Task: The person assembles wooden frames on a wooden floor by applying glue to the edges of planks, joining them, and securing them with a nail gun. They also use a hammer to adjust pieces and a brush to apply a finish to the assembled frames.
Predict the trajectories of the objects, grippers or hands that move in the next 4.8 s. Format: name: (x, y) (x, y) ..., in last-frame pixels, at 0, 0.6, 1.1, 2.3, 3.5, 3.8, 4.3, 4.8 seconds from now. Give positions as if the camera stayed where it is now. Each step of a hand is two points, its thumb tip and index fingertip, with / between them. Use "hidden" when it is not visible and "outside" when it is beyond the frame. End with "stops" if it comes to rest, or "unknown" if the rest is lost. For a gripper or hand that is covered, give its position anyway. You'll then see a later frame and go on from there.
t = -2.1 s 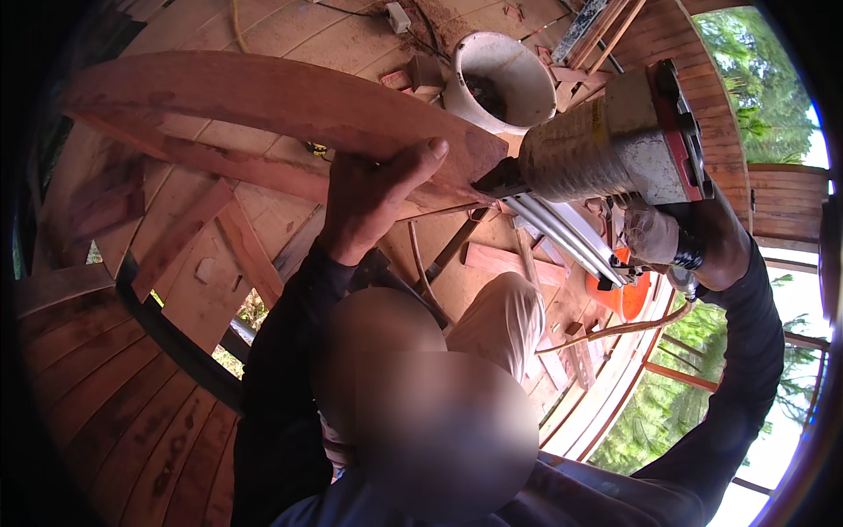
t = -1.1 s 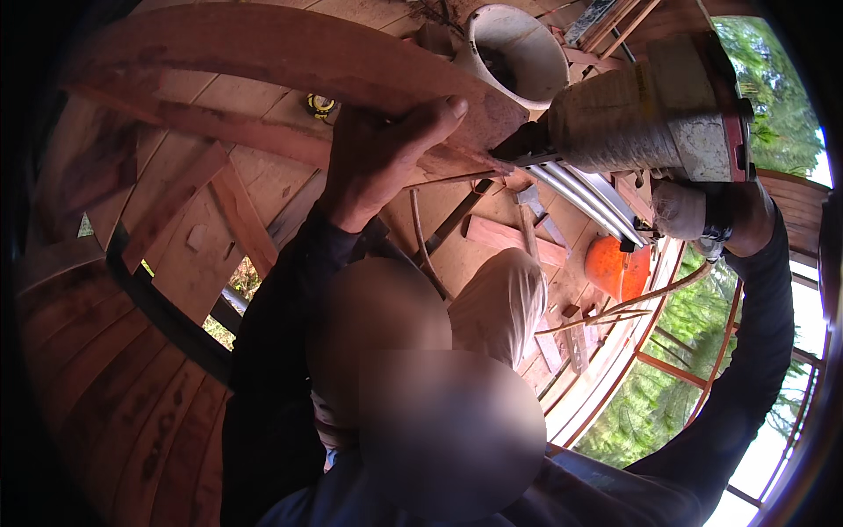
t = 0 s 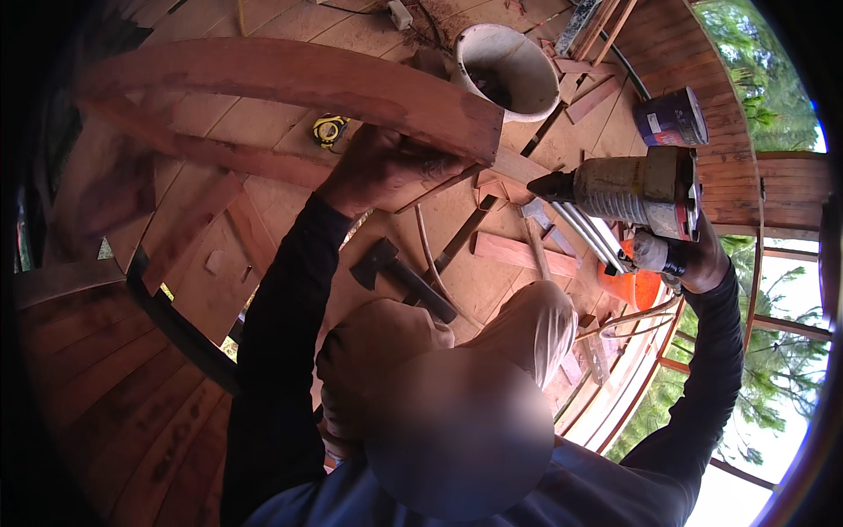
rectangular wooden frame: (303, 82) (424, 95) (421, 111) (393, 133) (302, 135) (307, 131) (250, 178) (240, 219)
gray and red pneumatic nail gun: (632, 195) (532, 266) (522, 282) (529, 267) (515, 247) (509, 241) (507, 223) (494, 201)
left hand: (456, 168)/(461, 134) (431, 131)/(416, 122) (435, 129)/(414, 125) (303, 219)/(300, 194) (247, 34)/(220, 33) (257, 18)/(228, 14) (202, 82)/(169, 68) (232, 176)/(204, 169)
right hand: (638, 249)/(629, 195) (531, 298)/(535, 277) (523, 310)/(522, 286) (526, 301)/(526, 280) (511, 277)/(516, 260) (508, 275)/(511, 254) (505, 255)/(506, 236) (499, 236)/(495, 217)

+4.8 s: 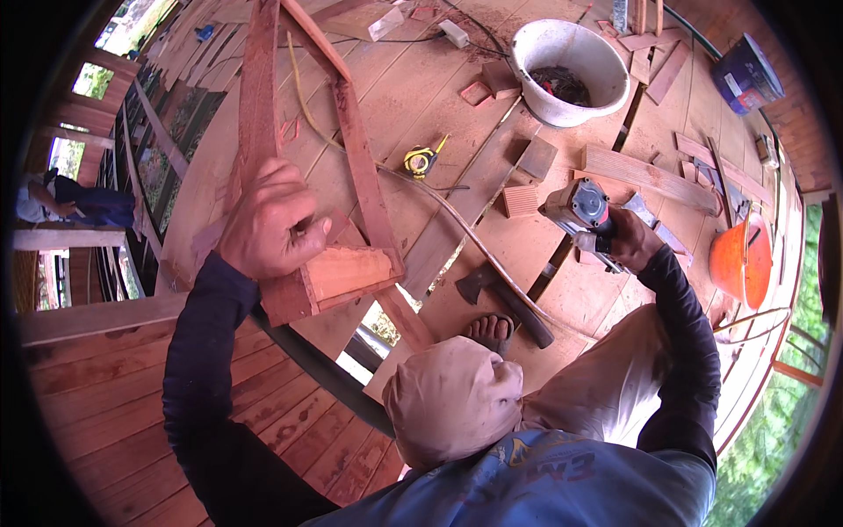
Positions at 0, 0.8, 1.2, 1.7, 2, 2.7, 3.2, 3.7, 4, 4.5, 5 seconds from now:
rectangular wooden frame: (329, 257) (303, 257) (313, 234) (300, 242) (307, 291) (300, 291) (288, 245) (291, 236) (291, 233) (288, 234) (276, 230)
gray and red pneumatic nail gun: (582, 209) (551, 173) (511, 195) (486, 195) (304, 183) (306, 234) (438, 275) (442, 251) (441, 251) (440, 257) (301, 252)
left hand: (316, 224)/(292, 221) (299, 322)/(248, 264) (287, 321)/(288, 226) (297, 341)/(297, 244) (312, 308)/(326, 286) (314, 331)/(292, 242) (289, 316)/(297, 267) (291, 315)/(298, 262) (298, 313)/(291, 261) (306, 323)/(297, 247) (307, 320)/(321, 267)
right hand: (590, 246)/(587, 226) (557, 230)/(550, 199) (527, 266)/(521, 222) (513, 265)/(489, 215) (414, 308)/(384, 211) (432, 331)/(385, 238) (469, 356)/(447, 299) (471, 335)/(451, 284) (470, 327)/(453, 273) (468, 339)/(454, 283) (391, 380)/(321, 266)

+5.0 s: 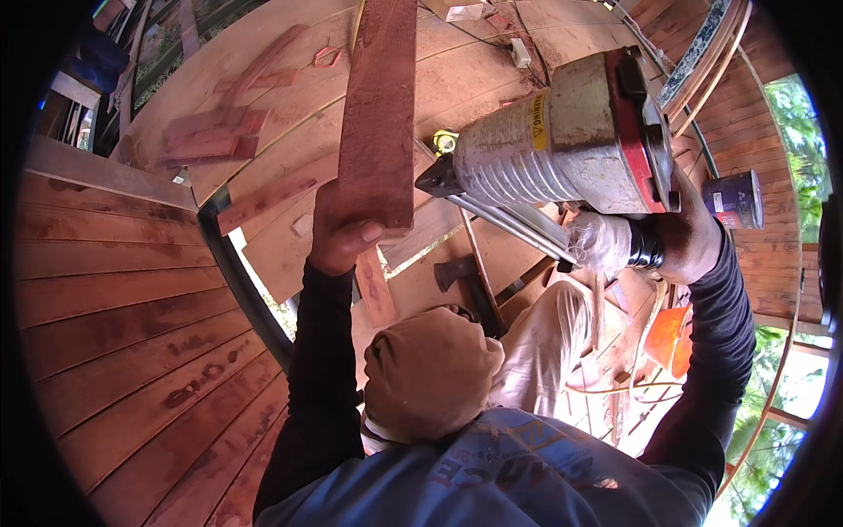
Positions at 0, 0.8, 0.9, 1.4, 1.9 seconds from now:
rectangular wooden frame: (378, 125) (381, 130) (377, 137) (381, 141) (382, 142)
gray and red pneumatic nail gun: (560, 148) (511, 124) (502, 130) (497, 140) (509, 135)
left hand: (373, 228)/(390, 185) (376, 227)/(405, 198) (371, 233)/(400, 203) (375, 227)/(405, 198) (376, 228)/(405, 199)
right hand: (586, 269)/(565, 166) (570, 251)/(517, 120) (561, 233)/(516, 128) (552, 245)/(505, 186) (560, 252)/(518, 136)

